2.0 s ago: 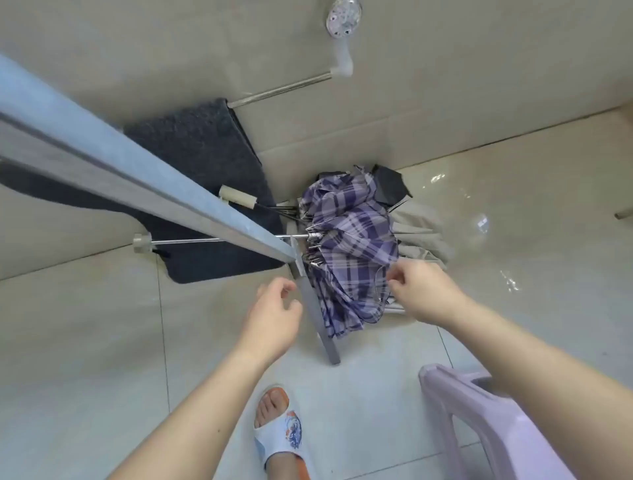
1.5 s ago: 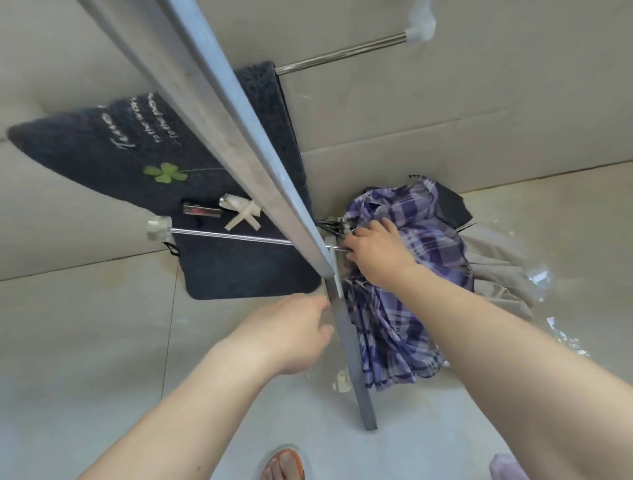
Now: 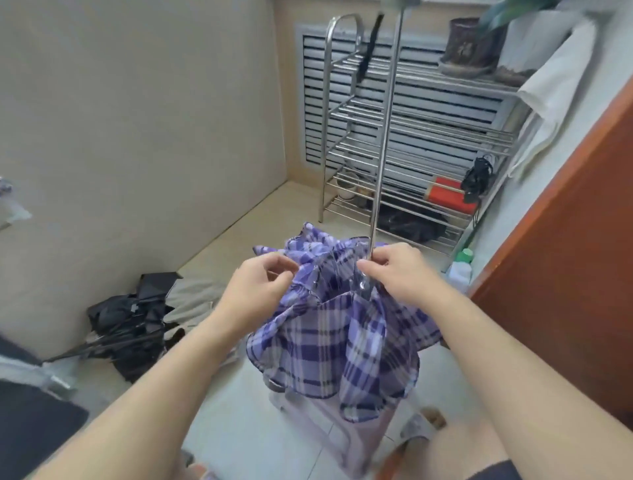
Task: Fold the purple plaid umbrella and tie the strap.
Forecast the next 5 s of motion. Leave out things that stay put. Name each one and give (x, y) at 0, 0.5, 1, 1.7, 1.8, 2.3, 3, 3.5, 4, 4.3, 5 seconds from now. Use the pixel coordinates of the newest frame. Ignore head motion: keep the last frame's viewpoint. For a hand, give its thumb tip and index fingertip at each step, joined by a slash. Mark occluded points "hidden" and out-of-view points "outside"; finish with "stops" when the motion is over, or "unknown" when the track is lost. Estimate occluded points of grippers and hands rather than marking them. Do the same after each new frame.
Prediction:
purple plaid umbrella: (341, 315) (375, 319) (367, 312) (354, 326) (352, 326) (350, 323) (342, 326) (342, 329) (342, 329) (332, 337) (332, 338)
left hand: (287, 272)/(300, 271) (348, 286)/(343, 275) (353, 280)/(358, 271) (343, 279)/(353, 277) (343, 284)/(359, 278) (336, 288)/(345, 280) (332, 302)/(342, 285) (324, 301)/(332, 288) (322, 302)/(330, 295) (320, 303)/(331, 295) (323, 298)/(330, 289)
right hand: (357, 257)/(379, 275) (378, 259)/(383, 270) (364, 247)/(369, 251) (334, 307)/(349, 303) (337, 296)/(354, 301) (376, 306)/(369, 283) (339, 299)/(343, 297) (366, 282)/(358, 281) (374, 288)/(372, 274) (339, 306)/(339, 306) (378, 268)/(368, 260)

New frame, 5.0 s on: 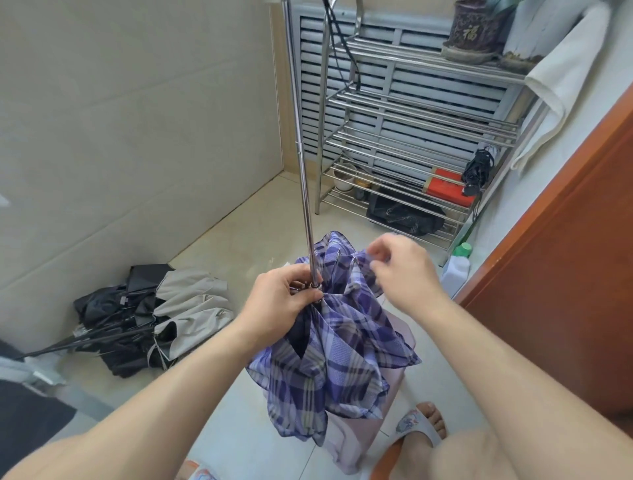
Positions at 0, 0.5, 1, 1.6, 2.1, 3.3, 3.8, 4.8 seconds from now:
purple plaid umbrella: (328, 336) (329, 340) (331, 349) (332, 348) (334, 352) (318, 359) stops
left hand: (319, 293)/(326, 284) (317, 298)/(323, 290) (321, 298)/(334, 274) (320, 299)/(330, 292) (321, 303)/(330, 295) (318, 297)/(326, 283) (316, 296)/(323, 288) (326, 300)/(327, 290)
right hand: (378, 261)/(367, 253) (357, 282)/(354, 284) (333, 294)/(332, 289) (353, 276)/(355, 260) (359, 284)/(356, 255) (324, 302)/(332, 265) (330, 294)/(325, 296) (322, 295)/(313, 279)

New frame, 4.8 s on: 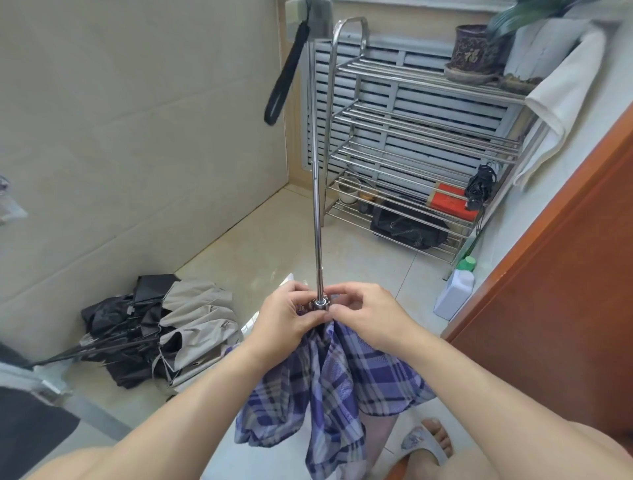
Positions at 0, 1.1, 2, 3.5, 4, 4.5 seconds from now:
purple plaid umbrella: (326, 371) (331, 374) (237, 404) (295, 353) (305, 357) (317, 311)
left hand: (333, 312)/(334, 303) (331, 311)/(338, 304) (290, 350)/(275, 353) (320, 335)/(305, 326) (329, 353)/(318, 326) (303, 341)/(304, 280)
right hand: (330, 308)/(320, 291) (328, 302)/(333, 300) (399, 271)/(385, 259) (356, 308)/(350, 295) (345, 349)/(339, 318) (357, 322)/(369, 325)

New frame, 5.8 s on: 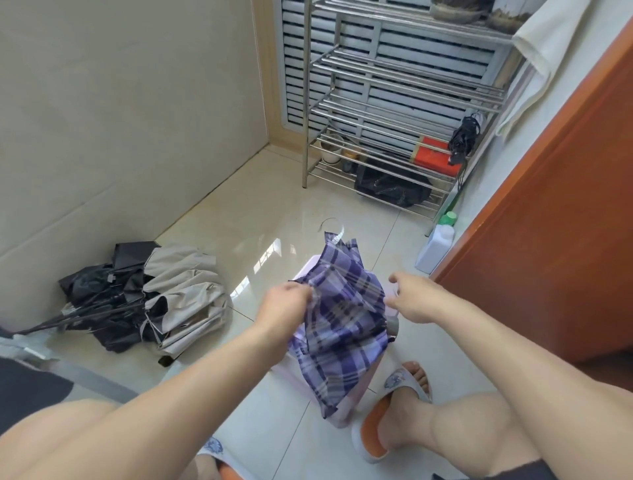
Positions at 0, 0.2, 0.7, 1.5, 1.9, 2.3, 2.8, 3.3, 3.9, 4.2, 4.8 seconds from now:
left hand: (308, 298)/(316, 304) (311, 288)/(330, 293) (336, 282)/(333, 277) (304, 280)/(311, 262) (306, 271)/(313, 262) (312, 254)/(317, 235) (302, 301)/(298, 281) (329, 346)/(332, 345) (335, 251)/(323, 265) (325, 260)/(329, 270) (320, 275)/(325, 270)
right hand: (384, 296)/(391, 283) (397, 284)/(401, 299) (376, 323)/(376, 324) (355, 314)/(360, 309) (370, 300)/(372, 288) (383, 269)/(385, 274) (392, 274)/(386, 271) (408, 285)/(401, 288) (361, 298)/(362, 287) (357, 286)/(359, 275) (365, 280)/(366, 276)

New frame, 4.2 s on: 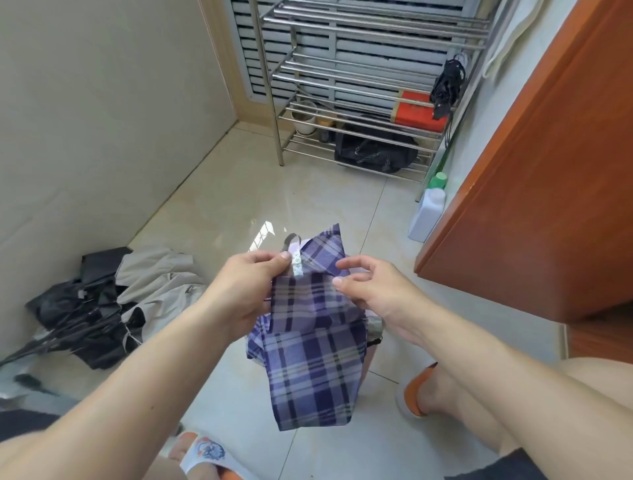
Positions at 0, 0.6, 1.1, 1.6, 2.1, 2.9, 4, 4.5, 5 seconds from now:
left hand: (290, 256)/(297, 267) (285, 277)/(290, 269) (278, 232)/(283, 233) (241, 327)/(244, 332) (264, 307)/(262, 297) (309, 308)/(309, 297) (278, 282)/(295, 288) (265, 266)/(299, 276) (289, 250)/(286, 263)
right hand: (331, 281)/(334, 267) (339, 274)/(339, 269) (345, 262)/(344, 265) (341, 394)/(334, 387) (317, 243)/(317, 236) (337, 272)/(337, 261) (353, 314)/(327, 295) (333, 286)/(327, 286) (343, 278)/(347, 267)

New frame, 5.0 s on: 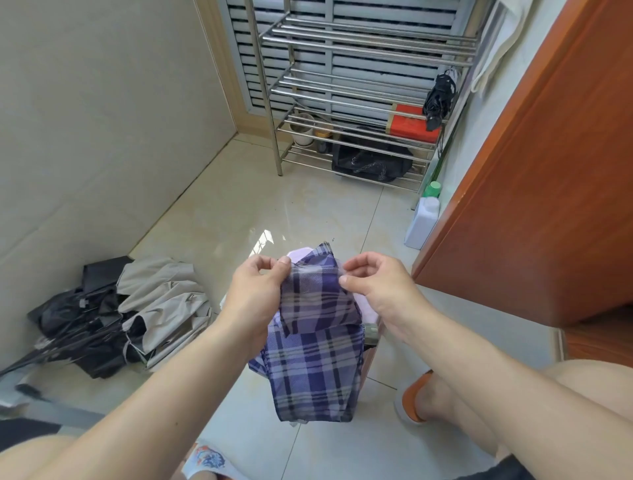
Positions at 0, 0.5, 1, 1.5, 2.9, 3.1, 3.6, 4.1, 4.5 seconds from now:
purple plaid umbrella: (313, 335) (311, 333) (310, 331) (310, 328) (304, 344) (307, 343) (312, 343) stops
left hand: (287, 258)/(285, 270) (291, 264)/(302, 245) (297, 255)/(308, 227) (274, 267)/(277, 262) (309, 297)/(299, 271) (287, 290)/(287, 279) (290, 294)/(301, 246) (301, 302)/(309, 264) (277, 296)/(310, 267)
right hand: (340, 284)/(344, 273) (344, 271)/(345, 271) (356, 265)/(349, 269) (355, 274)/(348, 284) (318, 279)/(310, 270) (331, 273)/(323, 266) (336, 297)/(326, 290) (320, 302)/(302, 276) (332, 298)/(311, 275)

